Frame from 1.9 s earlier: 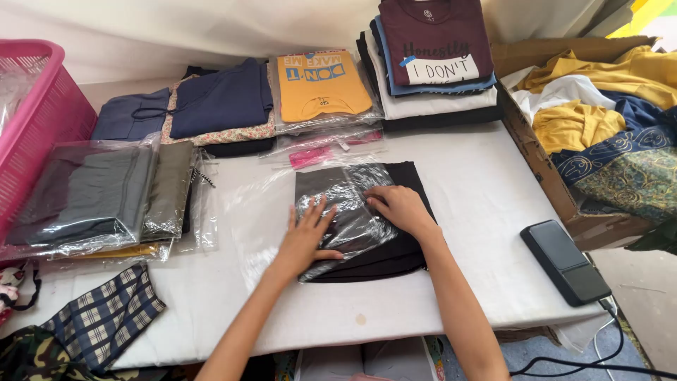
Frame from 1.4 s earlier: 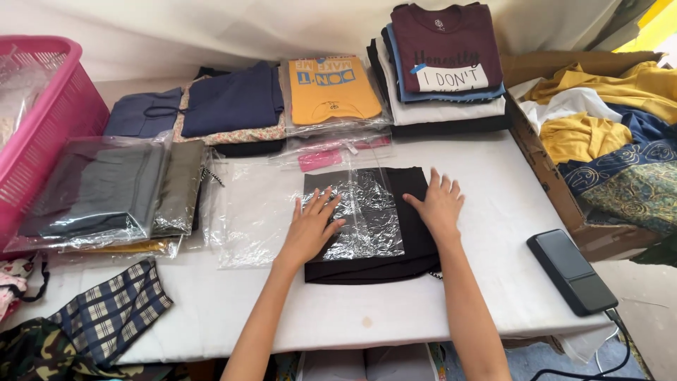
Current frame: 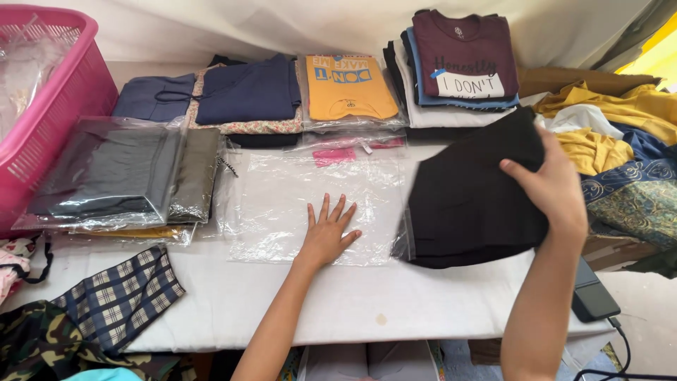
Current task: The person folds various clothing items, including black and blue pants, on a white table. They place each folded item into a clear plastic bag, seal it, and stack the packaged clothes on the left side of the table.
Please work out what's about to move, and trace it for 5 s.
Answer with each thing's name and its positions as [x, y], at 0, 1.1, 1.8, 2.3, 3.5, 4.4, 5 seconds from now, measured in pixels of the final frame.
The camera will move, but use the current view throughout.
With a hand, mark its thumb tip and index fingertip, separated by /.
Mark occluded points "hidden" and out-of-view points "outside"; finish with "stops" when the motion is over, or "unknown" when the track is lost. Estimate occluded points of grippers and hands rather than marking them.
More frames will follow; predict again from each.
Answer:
black folded pants: [478, 196] [408, 215] [408, 215] [406, 212] [404, 211] [401, 211] [398, 216]
left hand: [360, 233]/[354, 205] [356, 246]/[355, 203] [358, 240]/[369, 230] [358, 235]/[367, 222] [363, 231]/[365, 219] [361, 226]/[363, 218] [347, 253]/[356, 223]
right hand: [499, 168]/[530, 126] [441, 198]/[474, 174] [377, 182]/[380, 166] [379, 185]/[383, 164] [377, 177]/[375, 168] [378, 184]/[384, 174] [422, 199]/[431, 165]

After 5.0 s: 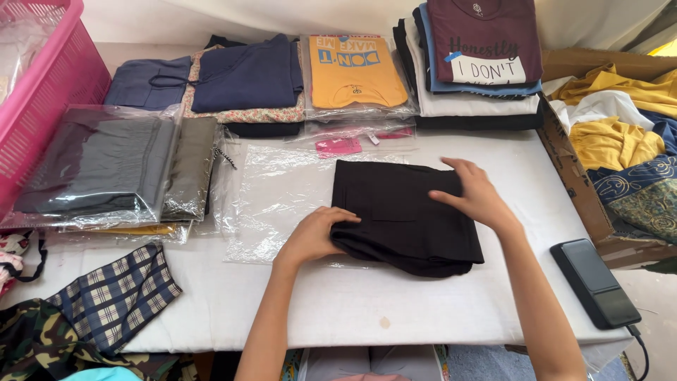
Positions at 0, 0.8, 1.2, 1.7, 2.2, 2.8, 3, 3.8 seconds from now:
black folded pants: [404, 216] [408, 214] [404, 213] [405, 206] [405, 203] [405, 207] [430, 207] [428, 214]
left hand: [349, 252]/[358, 222] [351, 238]/[357, 227] [363, 211]/[353, 210] [358, 208]/[344, 201] [354, 204]/[344, 192] [357, 208]/[353, 193] [372, 216]/[350, 183] [357, 207]/[358, 185]
right hand: [429, 196]/[439, 159] [477, 231]/[469, 224] [408, 215]/[410, 173] [367, 240]/[379, 184] [378, 203]/[383, 187] [386, 210]/[386, 190] [418, 201]/[414, 184] [400, 210]/[399, 192]

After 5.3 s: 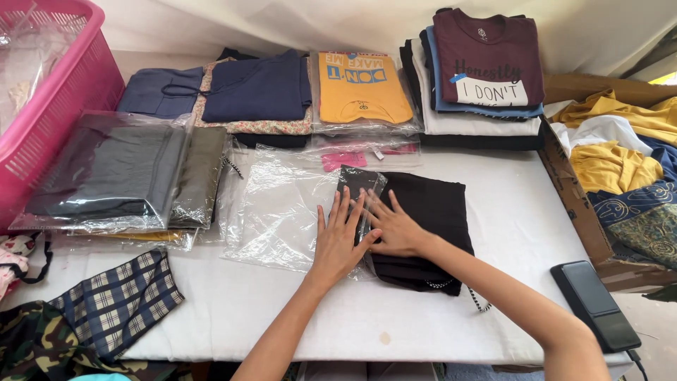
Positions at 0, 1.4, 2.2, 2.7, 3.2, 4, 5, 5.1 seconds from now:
black folded pants: [407, 228] [379, 224] [320, 214] [318, 214] [319, 216] [352, 215] [349, 210] [349, 210]
clear plastic bag: [309, 217] [309, 215] [311, 213] [312, 215] [319, 216] [357, 216] stops
left hand: [380, 232]/[361, 192] [347, 206]/[344, 186] [368, 219]/[358, 191] [353, 213]/[344, 190] [380, 231]/[369, 199] [363, 223]/[343, 194] [428, 262]/[424, 247] [427, 270]/[424, 243]
right hand: [368, 243]/[358, 202] [370, 250]/[348, 226] [319, 242]/[297, 217] [347, 245]/[324, 219] [337, 240]/[321, 205] [395, 260]/[383, 230] [424, 306]/[430, 296] [434, 302]/[436, 294]

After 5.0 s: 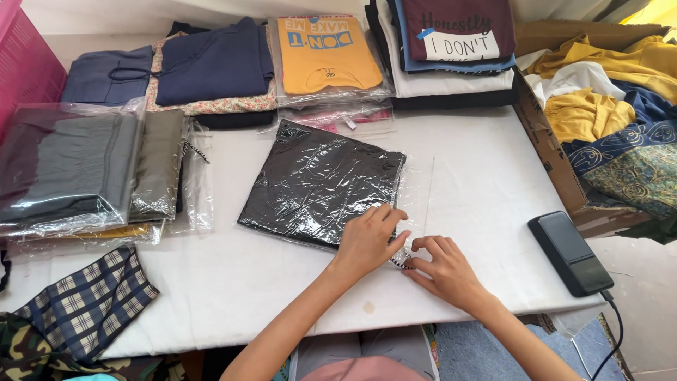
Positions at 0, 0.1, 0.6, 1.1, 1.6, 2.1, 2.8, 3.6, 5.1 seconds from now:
black folded pants: [323, 187] [323, 188] [323, 189] [322, 190] [326, 191] [330, 191] [351, 189] [346, 185] [340, 184]
clear plastic bag: [332, 189] [332, 190] [333, 192] [332, 192] [335, 193] [336, 195] [354, 194] [347, 187] [340, 184]
left hand: [407, 233]/[401, 218] [406, 241]/[401, 214] [390, 229]/[392, 205] [402, 238]/[401, 219] [380, 289]/[389, 250] [344, 263]/[371, 248] [348, 286]/[344, 276] [344, 267]/[341, 268] [364, 289]/[359, 249]
right hand: [406, 277]/[411, 266] [416, 272]/[417, 263] [410, 227]/[404, 210] [382, 233]/[360, 213] [435, 198]/[427, 188] [388, 181]/[382, 165] [395, 255]/[384, 236] [428, 204]/[424, 201] [403, 221]/[396, 193]

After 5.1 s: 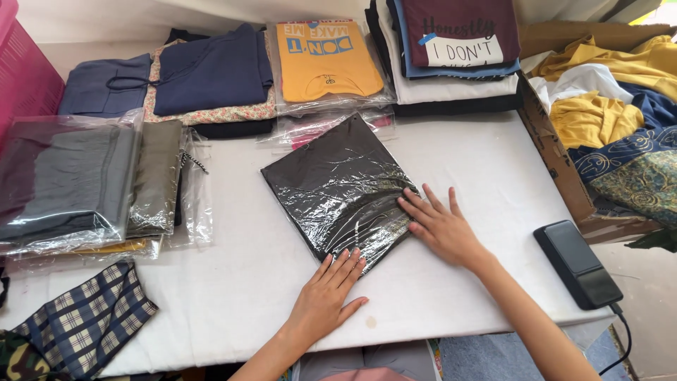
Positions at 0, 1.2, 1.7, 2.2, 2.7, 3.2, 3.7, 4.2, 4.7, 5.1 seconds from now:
black folded pants: [342, 192] [376, 139] [370, 224] [375, 230] [373, 227] [376, 223] [381, 221] [300, 211] [102, 199] [121, 192]
clear plastic bag: [342, 192] [376, 139] [370, 226] [375, 231] [372, 228] [375, 223] [380, 221] [297, 211] [99, 199] [118, 192]
left hand: [367, 300]/[362, 259] [359, 128]/[356, 145] [291, 227]/[290, 246] [311, 207]/[295, 183] [294, 191]/[276, 175] [300, 232]/[280, 210] [334, 221]/[317, 200] [237, 206]/[221, 170] [28, 209]/outside [55, 202]/outside
right hand: [407, 229]/[400, 201] [461, 187]/[441, 168] [418, 214]/[433, 177] [400, 230]/[405, 190] [414, 218]/[414, 188] [419, 212]/[422, 187] [423, 207]/[428, 181] [373, 179]/[367, 169] [203, 171]/[199, 172] [204, 200]/[208, 188]

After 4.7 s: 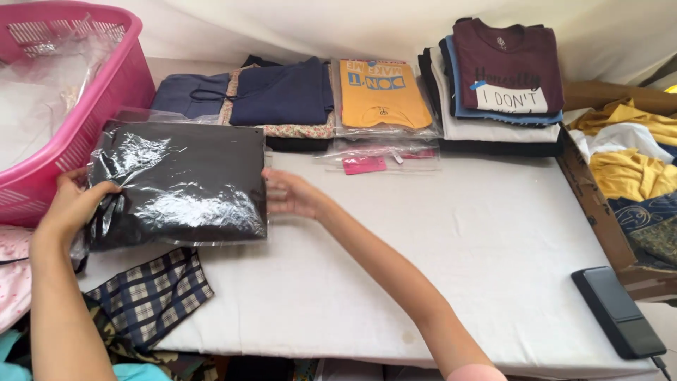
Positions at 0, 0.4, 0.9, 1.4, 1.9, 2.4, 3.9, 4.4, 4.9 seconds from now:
black folded pants: [178, 184] [193, 180] [203, 174] [202, 170] [205, 170] [182, 161] [177, 155] stops
clear plastic bag: [176, 184] [191, 180] [201, 174] [200, 170] [203, 170] [180, 161] [175, 155] stops
left hand: [117, 185]/[84, 172] [138, 182]/[80, 153] [144, 135]/[119, 141] [156, 141]/[128, 130] [144, 122]/[129, 131] [149, 144]/[127, 131] [162, 176]/[130, 146] [257, 108]/[248, 98] [200, 118]/[199, 115]
right hand: [266, 171]/[258, 173] [262, 197]/[263, 188] [263, 188]/[261, 183] [266, 189]/[266, 180] [280, 185]/[278, 171] [263, 174]/[261, 171] [332, 193]/[333, 173] [374, 238]/[371, 206] [373, 241]/[370, 208]

